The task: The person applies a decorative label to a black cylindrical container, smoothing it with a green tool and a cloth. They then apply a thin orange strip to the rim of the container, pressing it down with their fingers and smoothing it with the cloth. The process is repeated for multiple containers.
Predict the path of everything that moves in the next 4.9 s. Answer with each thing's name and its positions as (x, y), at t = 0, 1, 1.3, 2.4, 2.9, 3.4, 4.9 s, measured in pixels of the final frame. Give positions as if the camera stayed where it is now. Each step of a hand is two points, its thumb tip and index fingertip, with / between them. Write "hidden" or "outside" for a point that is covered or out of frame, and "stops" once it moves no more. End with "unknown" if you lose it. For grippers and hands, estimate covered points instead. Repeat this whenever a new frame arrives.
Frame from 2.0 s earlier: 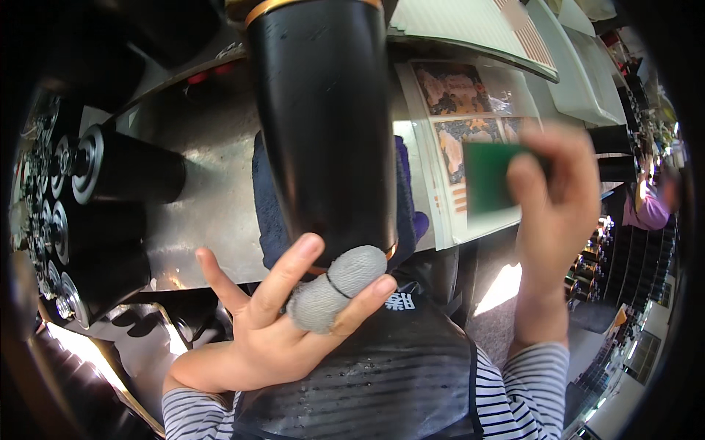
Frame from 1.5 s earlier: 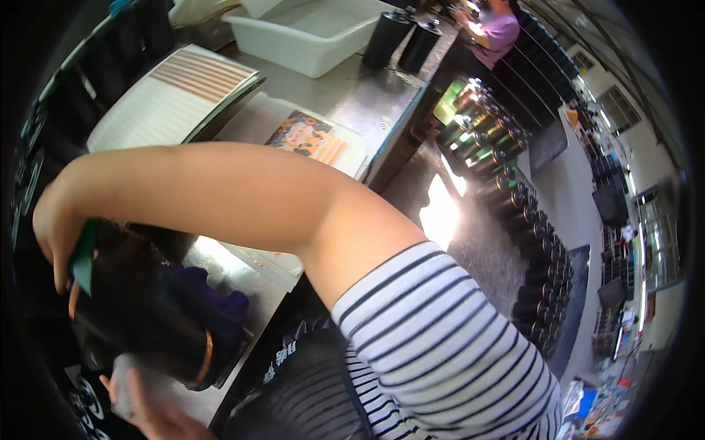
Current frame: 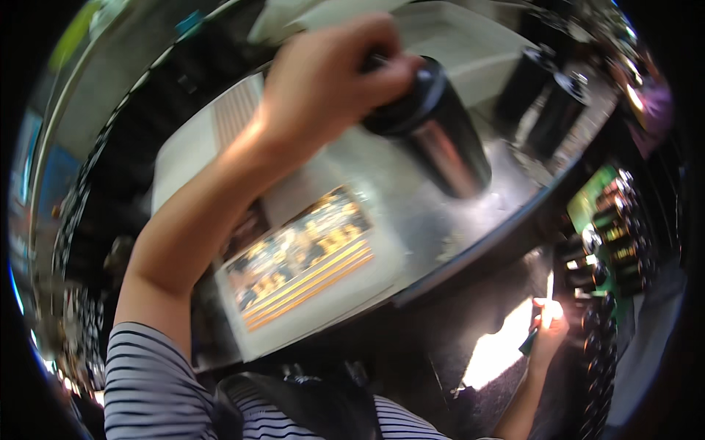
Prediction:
black cylindrical bottle: hidden (127, 314) (135, 314) (162, 308) stops
green squeegee card: (529, 341) (395, 239) (359, 239) (128, 310) (148, 333) (169, 371) (138, 339)
decorative dragon label: (328, 220) (353, 221) (305, 216) (136, 321) (140, 312) (148, 314) (133, 317)
left hand: (405, 75)/(379, 66) (116, 317)/(109, 291) (125, 318)/(137, 288) (121, 301)/(124, 305) (129, 323)/(135, 327) (150, 361)/(147, 336) (131, 320)/(123, 291)
right hand: (545, 304)/(536, 304) (377, 196)/(389, 197) (326, 178)/(342, 172) (125, 286)/(128, 283) (143, 310)/(151, 306) (165, 346)/(172, 346) (138, 332)/(136, 277)

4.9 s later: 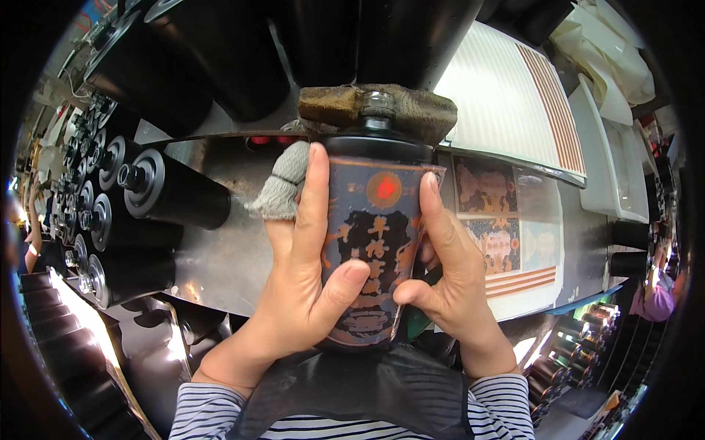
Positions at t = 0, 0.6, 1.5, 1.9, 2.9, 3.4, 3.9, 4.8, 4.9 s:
black cylindrical bottle: (372, 236) (371, 237) (367, 229) (361, 229) (384, 232) (371, 230) (367, 223) (362, 226) (361, 226)
green squeegee card: (416, 322) (411, 325) (432, 315) (431, 314) (343, 284) (356, 205) (351, 355) (354, 282) (363, 394)
decorative dragon label: (372, 251) (370, 249) (366, 249) (361, 246) (380, 238) (368, 257) (374, 240) (356, 236) (353, 243)
left hand: (366, 259)/(315, 157) (345, 236)/(307, 141) (303, 337)/(300, 171) (307, 333)/(289, 172) (269, 283)/(280, 239) (346, 333)/(300, 241) (351, 325)/(307, 236) (352, 318)/(313, 244) (352, 317)/(318, 241)
right hand: (391, 297)/(431, 172) (400, 312)/(436, 164) (403, 346)/(438, 169) (404, 335)/(437, 163) (439, 298)/(429, 278) (404, 293)/(404, 264) (387, 373)/(373, 362) (380, 351)/(367, 336) (374, 380)/(360, 368)

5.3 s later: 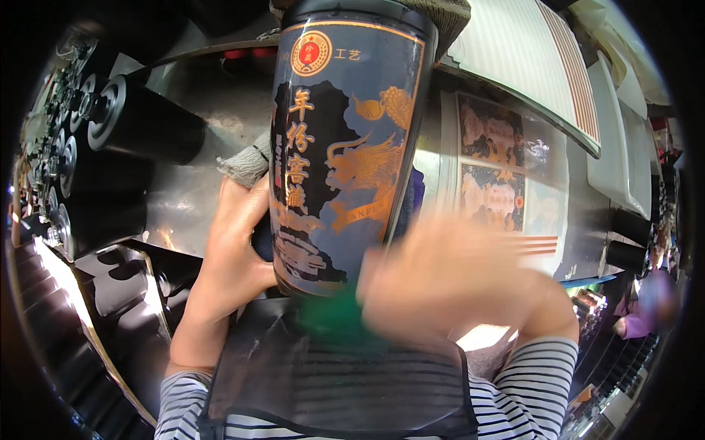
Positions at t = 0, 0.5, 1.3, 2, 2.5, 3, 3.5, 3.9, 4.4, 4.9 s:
black cylindrical bottle: (344, 148) (360, 158) (351, 155) stops
green squeegee card: (336, 313) (419, 122) (284, 391) hidden hidden (538, 340) (527, 149) (525, 144) (511, 143) (515, 142)
decorative dragon label: (331, 154) (364, 169) (367, 176) stops
thin orange strip: (536, 252) (536, 252) (536, 252) (521, 265) (537, 301) (514, 278) (389, 48) (392, 51) (387, 56) (396, 65)
left hand: (315, 255)/(292, 165) (323, 270)/(287, 162) (180, 235)/(164, 186) (424, 320)/(457, 310) (463, 304)/(455, 308) (458, 265)/(424, 257) (311, 56)/(283, 67) (316, 48)/(287, 57) (315, 48)/(292, 33) (309, 25)/(326, 6)
right hand: (418, 269)/(406, 291) (390, 268)/(369, 264) (333, 376)/(319, 359) (449, 285)/(464, 261) (461, 336)/(466, 325) (503, 269)/(510, 251) (444, 54)/(462, 59) (442, 61)/(465, 63) (435, 65)/(470, 68) (441, 68)/(485, 67)

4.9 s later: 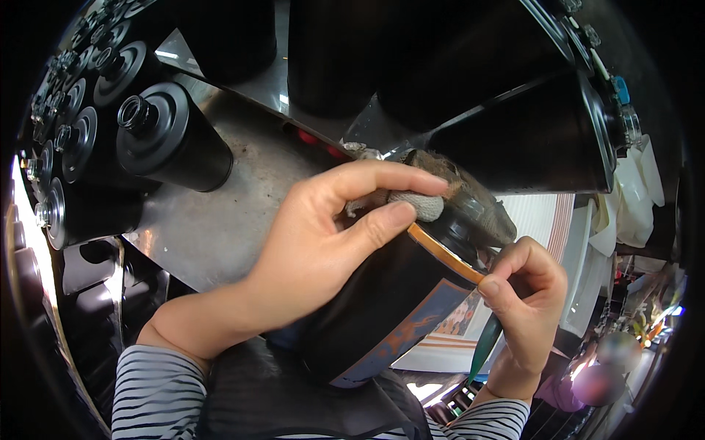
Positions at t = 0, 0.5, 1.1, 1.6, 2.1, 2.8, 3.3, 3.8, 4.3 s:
black cylindrical bottle: (386, 306) (392, 294) (394, 296) (394, 285) (401, 303) (408, 315) (405, 307) stops
decorative dragon label: (408, 332) (409, 326) (411, 312) (413, 277) (415, 316) (391, 289) (370, 267) hidden hidden
thin orange strip: (445, 255) (446, 252) (451, 257) (445, 250) (474, 267) (469, 263) (450, 246) (459, 247) (428, 239)
left hand: (418, 227)/(430, 192) (407, 324)/(404, 224) (422, 361)/(403, 213) (418, 317)/(476, 297) (400, 329)/(446, 258) (398, 333)/(441, 250) (420, 355)/(380, 204) (428, 333)/(478, 282) (403, 310)/(464, 281)
right hand: (471, 281)/(495, 283) (478, 275)/(491, 281) (492, 275)/(488, 278) (504, 272)/(491, 278) (501, 278)/(496, 282) (497, 277)/(494, 282) (493, 278)/(495, 280) (514, 271)/(495, 274) (494, 270)/(483, 271)

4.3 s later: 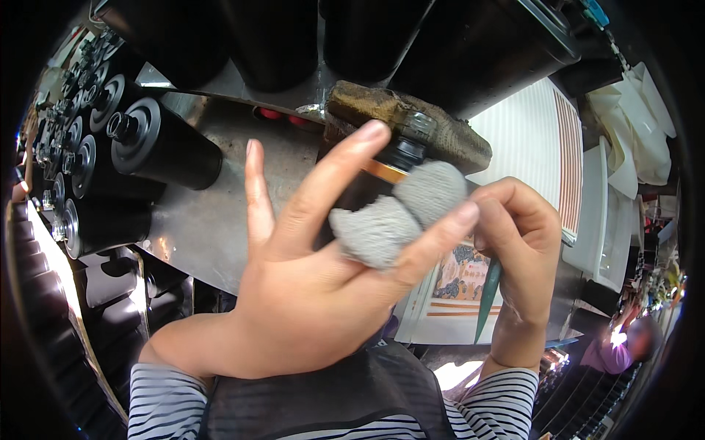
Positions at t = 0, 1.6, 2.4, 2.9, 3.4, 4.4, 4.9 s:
black cylindrical bottle: (369, 242) (351, 248) (376, 252) (376, 252) (377, 248) (347, 245) (347, 245)
green squeegee card: (488, 295) (496, 308) (513, 216) (493, 160) (527, 208) (431, 371) (393, 409)
thin orange strip: (386, 172) (401, 175) (431, 189) (417, 180) (441, 192) (425, 145) (425, 145)
thin orange strip: (457, 315) (457, 315) (457, 315) (457, 315) (457, 315) (453, 344) (355, 360)
left hand: (374, 255)/(439, 213) (372, 254)/(463, 222) (415, 178)/(401, 167) (385, 120)/(385, 126) (357, 250)/(416, 201) (410, 371)/(410, 370) (326, 371)/(321, 368)
right hand: (478, 199)/(468, 204) (504, 214)/(478, 199) (540, 187)/(524, 160) (488, 166)/(513, 110) (530, 201)/(564, 170) (404, 373)/(411, 371) (374, 375)/(381, 369)

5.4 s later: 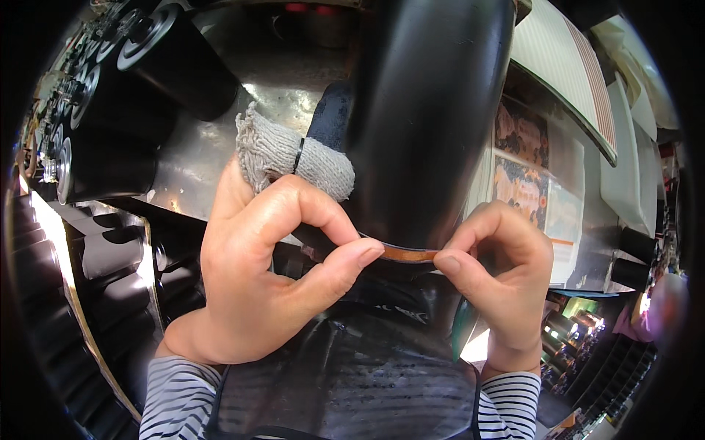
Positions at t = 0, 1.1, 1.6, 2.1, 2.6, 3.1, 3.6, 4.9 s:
green squeegee card: (463, 324) hidden (474, 299) (482, 309) (478, 314) (473, 318) (468, 323) (470, 307)
decorative dragon label: (427, 100) (427, 100) (427, 100) (479, 107) (455, 127) (430, 119) (406, 107) (361, 110)
thin orange strip: (408, 254) (393, 249) (394, 254) (449, 248) (376, 251) (405, 253) (390, 247) (395, 251)
left hand: (359, 246)/(324, 242) (315, 258)/(333, 211) (327, 303)/(381, 317) (404, 238)/(442, 166) (383, 288)/(419, 275) (368, 281)/(371, 226) (357, 233)/(324, 142) (375, 234)/(323, 139)
right hand: (432, 257)/(453, 254) (431, 253)/(459, 246) (463, 207)/(449, 233) (453, 235)/(451, 239) (447, 244)/(448, 245) (436, 253)/(447, 244) (438, 253)/(445, 246) (434, 254)/(450, 249)

